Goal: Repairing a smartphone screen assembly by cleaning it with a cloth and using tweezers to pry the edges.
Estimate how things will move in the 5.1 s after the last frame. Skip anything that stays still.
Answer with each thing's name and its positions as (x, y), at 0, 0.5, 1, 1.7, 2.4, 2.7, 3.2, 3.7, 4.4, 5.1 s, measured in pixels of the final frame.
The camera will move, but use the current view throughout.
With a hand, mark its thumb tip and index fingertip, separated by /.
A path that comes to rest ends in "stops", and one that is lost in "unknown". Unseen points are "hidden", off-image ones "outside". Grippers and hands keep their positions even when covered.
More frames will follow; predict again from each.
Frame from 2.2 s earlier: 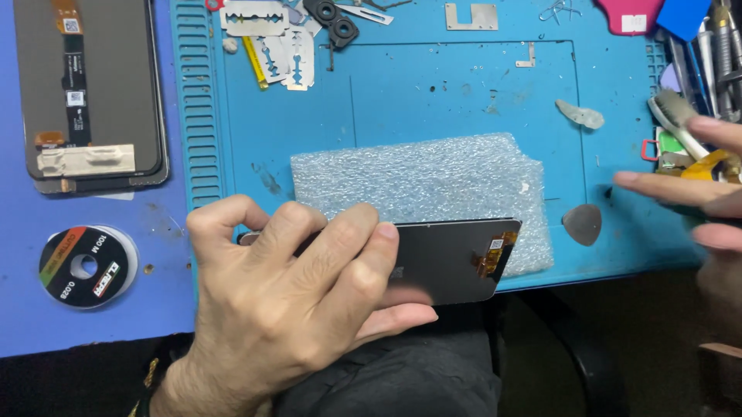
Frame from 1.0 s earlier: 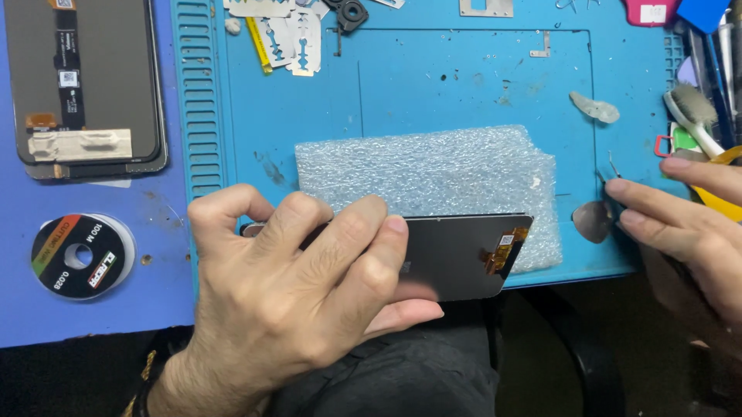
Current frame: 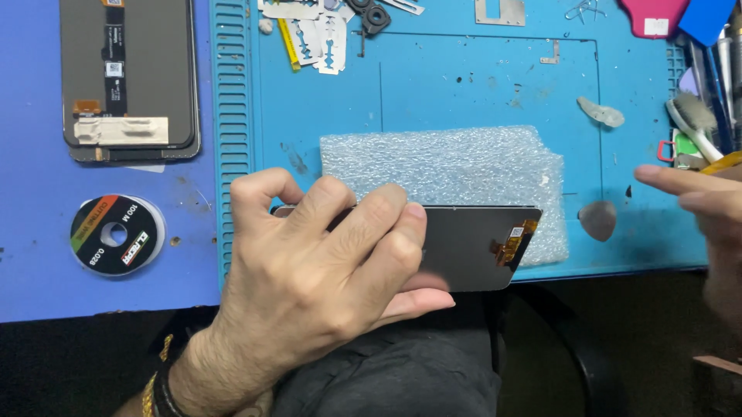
black smartphone screen panel with orange flex cable: (415, 249) (415, 246) (410, 246) (405, 242) (409, 243) (418, 241) (418, 243) (417, 245) (416, 251) (449, 240)
black curved tweezers: hidden hidden (656, 187) (532, 212) (689, 176) (697, 207) (696, 209) (640, 205) (538, 196) (585, 188)
white foam wrap sheet: (443, 199) (443, 199) (443, 199) (443, 199) (443, 199) (443, 199) (443, 199) (443, 199) (443, 199) (463, 161)
left hand: (466, 298)/(405, 218) (459, 294)/(406, 216) (468, 284)/(397, 224) (413, 242)/(397, 232) (448, 276)/(403, 225) (472, 285)/(411, 216) (473, 285)/(411, 215) (464, 289)/(411, 217) (444, 256)/(385, 195) (432, 248)/(391, 205)

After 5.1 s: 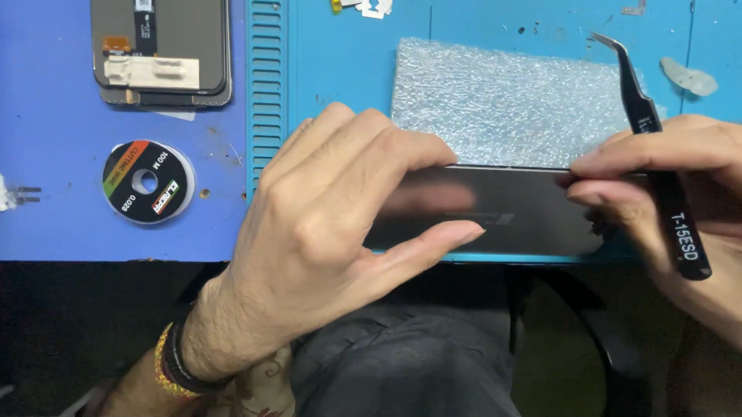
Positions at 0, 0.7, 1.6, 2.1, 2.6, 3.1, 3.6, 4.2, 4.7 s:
black smartphone screen panel with orange flex cable: (493, 211) (492, 196) (469, 180) (455, 183) (446, 188) (440, 196) (453, 208) stops
black curved tweezers: (659, 162) (727, 220) (653, 207) (633, 212) (626, 213) (628, 205) (647, 199) (622, 198) (634, 200)
left hand: (482, 215)/(438, 163) (479, 205)/(456, 166) (453, 195)/(443, 161) (448, 199)/(438, 165) (456, 201)/(432, 171) (451, 208)/(432, 174) (478, 216)/(436, 168) stops
right hand: (575, 179)/(587, 164) (709, 224)/(732, 216) (649, 208)/(614, 196) (677, 218)/(609, 203) (669, 219)/(599, 207) (678, 211)/(626, 204) (684, 198)/(628, 196) (666, 241)/(633, 203) (683, 222)/(630, 196)

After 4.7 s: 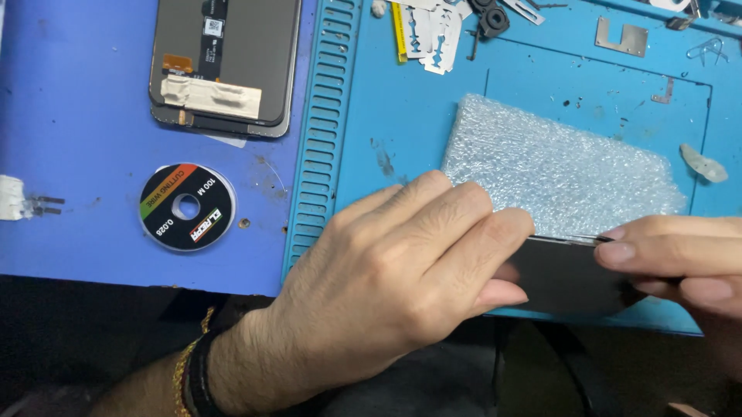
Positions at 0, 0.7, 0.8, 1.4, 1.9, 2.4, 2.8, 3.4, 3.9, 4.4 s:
black curved tweezers: (661, 272) (642, 262) (685, 255) (669, 256) (666, 259) (669, 257) (641, 257) (641, 253) (636, 243) (639, 240)
left hand: (546, 288)/(505, 233) (542, 283)/(505, 232) stops
right hand: (707, 300)/(658, 268) (690, 292)/(664, 264) (706, 269)/(670, 228) (661, 258)/(665, 248) (688, 347)/(681, 263) (674, 337)/(680, 259) (695, 285)/(666, 262) (664, 289)/(676, 263) (639, 248)/(676, 237) (640, 244)/(664, 238)

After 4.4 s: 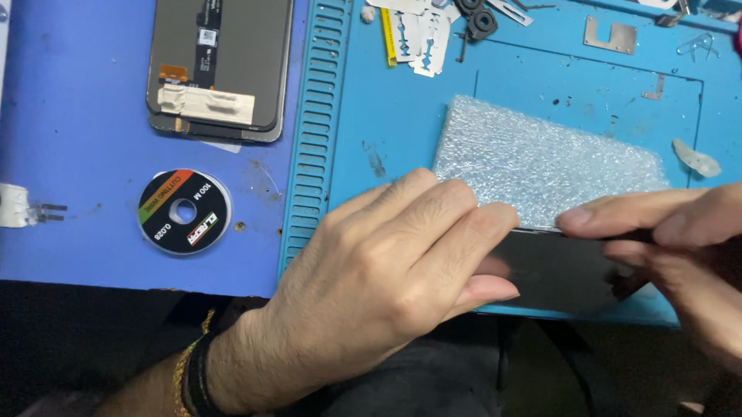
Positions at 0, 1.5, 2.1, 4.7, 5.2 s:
black smartphone screen panel with orange flex cable: (515, 270) (524, 274) (524, 271) (570, 302) (574, 288)
black curved tweezers: (632, 236) (700, 208) (662, 232) outside outside
left hand: (529, 276)/(494, 229) (537, 284)/(499, 234) (533, 276)/(500, 233) (560, 319)/(517, 250) (562, 302)/(524, 232)
right hand: (633, 240)/(656, 234) (694, 213)/(673, 177) (661, 227)/(685, 224) (732, 269)/(727, 264) (730, 260)/outside

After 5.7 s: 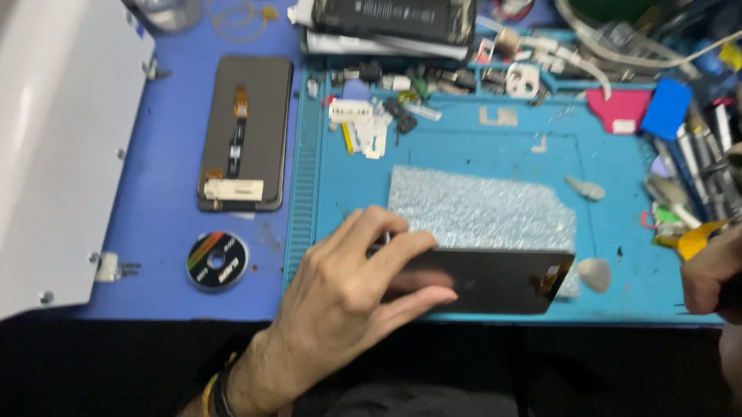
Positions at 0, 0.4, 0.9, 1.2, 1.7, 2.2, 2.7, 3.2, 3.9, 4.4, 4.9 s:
black smartphone screen panel with orange flex cable: (461, 280) (435, 272) (427, 272) (453, 283) (454, 287) (451, 284) (442, 281) stops
black curved tweezers: (726, 301) (593, 237) (579, 256) (585, 272) (585, 273) (574, 266) (552, 257) (565, 258) (559, 246) (551, 247) (562, 258)
left hand: (454, 288)/(429, 242) (429, 281)/(414, 239) (428, 286)/(392, 255) (423, 279)/(387, 253) (421, 278)/(384, 255) (421, 279)/(383, 254) (419, 280)/(383, 256) (418, 283)/(383, 255) stops
right hand: (676, 330)/(720, 323) (541, 229)/(567, 222) (561, 262)/(561, 242) (585, 272)/(573, 254) (587, 270)/(570, 256) (574, 263)/(559, 248) (561, 255)/(563, 238) (550, 256)/(551, 247) (552, 244)/(565, 230) (551, 249)/(564, 228) (581, 259)/(577, 239)

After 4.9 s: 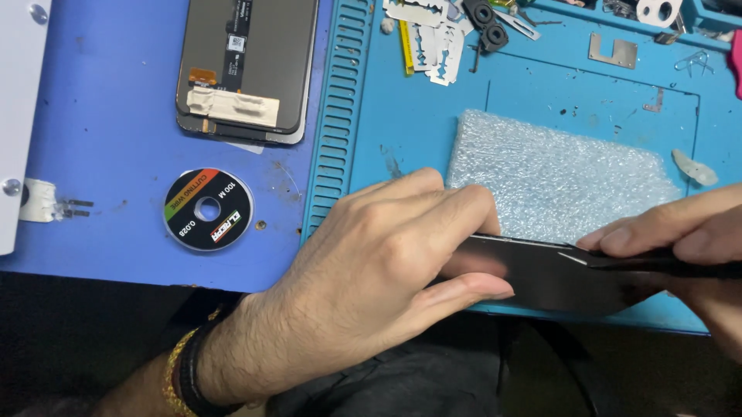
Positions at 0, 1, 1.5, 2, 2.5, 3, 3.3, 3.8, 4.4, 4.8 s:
black curved tweezers: (663, 264) (658, 271) (654, 259) (649, 255) (661, 258) (656, 247) (662, 247) (658, 266) (634, 253) (647, 257)
right hand: (689, 270)/(696, 247) (697, 280)/(676, 252) (691, 259)/(677, 230) (681, 256)/(663, 229) (684, 259)/(667, 229) (664, 239)/(668, 216) (655, 240)/(669, 217) (633, 271)/(637, 243) (597, 254)/(598, 231) (599, 254)/(608, 230)

